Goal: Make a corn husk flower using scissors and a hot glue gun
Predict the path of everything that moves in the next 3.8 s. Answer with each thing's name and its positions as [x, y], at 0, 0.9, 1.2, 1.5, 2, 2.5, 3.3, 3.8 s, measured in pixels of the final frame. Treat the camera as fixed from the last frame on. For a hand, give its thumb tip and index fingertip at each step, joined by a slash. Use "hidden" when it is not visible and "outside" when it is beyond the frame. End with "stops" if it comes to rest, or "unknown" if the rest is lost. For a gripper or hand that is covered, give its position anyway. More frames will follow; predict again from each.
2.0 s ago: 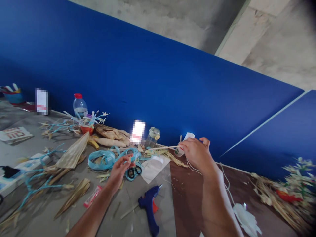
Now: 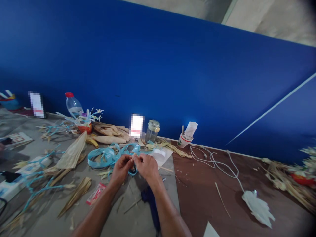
thin wooden stick: [159, 167] [160, 170] [161, 169] [162, 167] [159, 167] [159, 168] [164, 173] hidden
small corn husk petal: [134, 157] [133, 159] [129, 152] [133, 154] [133, 157] [132, 158] [133, 159] [131, 153]
left hand: [135, 159]/[133, 160] [135, 163]/[134, 164] [128, 155]/[126, 158] [132, 157]/[130, 161] [135, 159]/[134, 162] [134, 158]/[132, 162] [133, 161]/[131, 164] [130, 156]/[128, 159]
right hand: [134, 155]/[137, 163] [135, 155]/[138, 169] [155, 145]/[156, 160] [136, 153]/[139, 163] [134, 155]/[136, 165] [133, 157]/[136, 166] [134, 157]/[142, 168] [144, 150]/[147, 162]

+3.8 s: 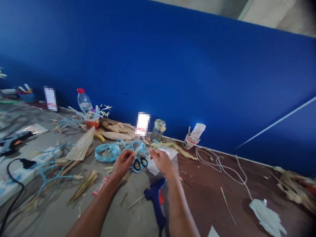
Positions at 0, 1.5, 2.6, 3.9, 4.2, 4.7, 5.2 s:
right hand: [150, 148]/[152, 161] [145, 150]/[151, 162] [139, 152]/[140, 161] [138, 153]/[138, 160] [138, 152]/[138, 158] [140, 152]/[140, 160] [140, 152]/[139, 161]

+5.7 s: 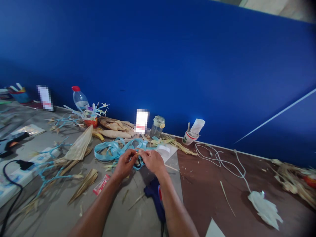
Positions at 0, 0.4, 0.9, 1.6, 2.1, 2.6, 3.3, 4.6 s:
thin wooden stick: [164, 165] [164, 165] [168, 163] [164, 166] [163, 165] [163, 165] [165, 165] [171, 166]
right hand: [140, 149]/[141, 160] [141, 149]/[144, 163] [144, 147]/[145, 156] [139, 149]/[138, 157] [139, 149]/[139, 158] [140, 149]/[139, 160] [141, 150]/[140, 161] [151, 150]/[151, 144]

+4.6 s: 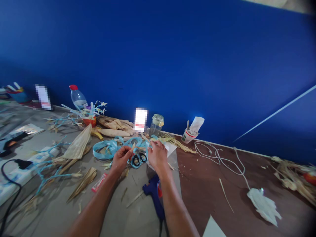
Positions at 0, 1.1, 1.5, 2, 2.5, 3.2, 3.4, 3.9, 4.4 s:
thin wooden stick: [168, 164] [153, 158] [155, 159] [151, 156] [151, 157] [148, 157] [159, 162] stops
small corn husk petal: [133, 147] [136, 148] [144, 147] [146, 146] [147, 146] [142, 148] [141, 156] [138, 159] [140, 154]
left hand: [133, 149]/[132, 152] [134, 150]/[133, 153] [127, 148]/[128, 146] [134, 151]/[135, 151] [134, 153]/[136, 153] [129, 150]/[132, 151] [123, 147]/[126, 146] [130, 151]/[132, 152] [132, 168]/[128, 173]
right hand: [149, 148]/[150, 142] [141, 147]/[140, 151] [145, 145]/[144, 148] [148, 144]/[148, 147] [149, 144]/[148, 147] [144, 150]/[143, 154] [142, 157]/[140, 160] [139, 160]/[137, 163] [141, 156]/[139, 159]

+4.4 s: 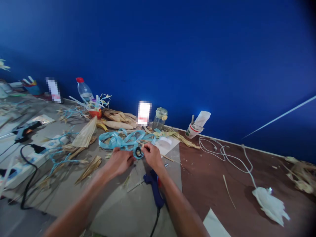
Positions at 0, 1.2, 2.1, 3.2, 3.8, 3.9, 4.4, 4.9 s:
small corn husk petal: [142, 145] [140, 146] [141, 147] [140, 146] [141, 147] [141, 146] [132, 152] [155, 138]
left hand: [134, 158]/[131, 163] [138, 143]/[136, 142] [140, 148]/[139, 144] [142, 148]/[140, 150] [142, 149]/[139, 150] [142, 149]/[139, 149] [126, 138]/[124, 140] [131, 140]/[129, 139]
right hand: [143, 147]/[141, 150] [142, 148]/[141, 148] [140, 148]/[139, 149] [141, 146]/[141, 148] [142, 148]/[142, 150] [142, 148]/[142, 151] [137, 152]/[137, 155] [155, 141]/[153, 138]

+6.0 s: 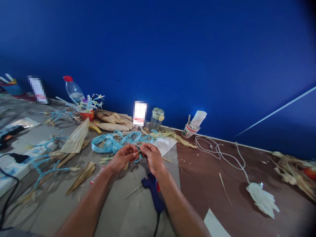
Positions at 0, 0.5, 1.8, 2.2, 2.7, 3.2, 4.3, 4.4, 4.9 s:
left hand: [139, 154]/[136, 152] [136, 150]/[137, 150] [134, 150]/[139, 155] [137, 158]/[138, 160] [140, 156]/[136, 156] [139, 153]/[136, 154] [135, 149]/[129, 153] [135, 150]/[129, 153] [140, 153]/[134, 155]
right hand: [141, 146]/[142, 150] [142, 145]/[143, 148] [141, 147]/[141, 150] [138, 149]/[139, 152] [141, 148]/[142, 151] [141, 148]/[142, 154] [137, 152]/[132, 151] [138, 151]/[133, 152] [141, 146]/[141, 154]

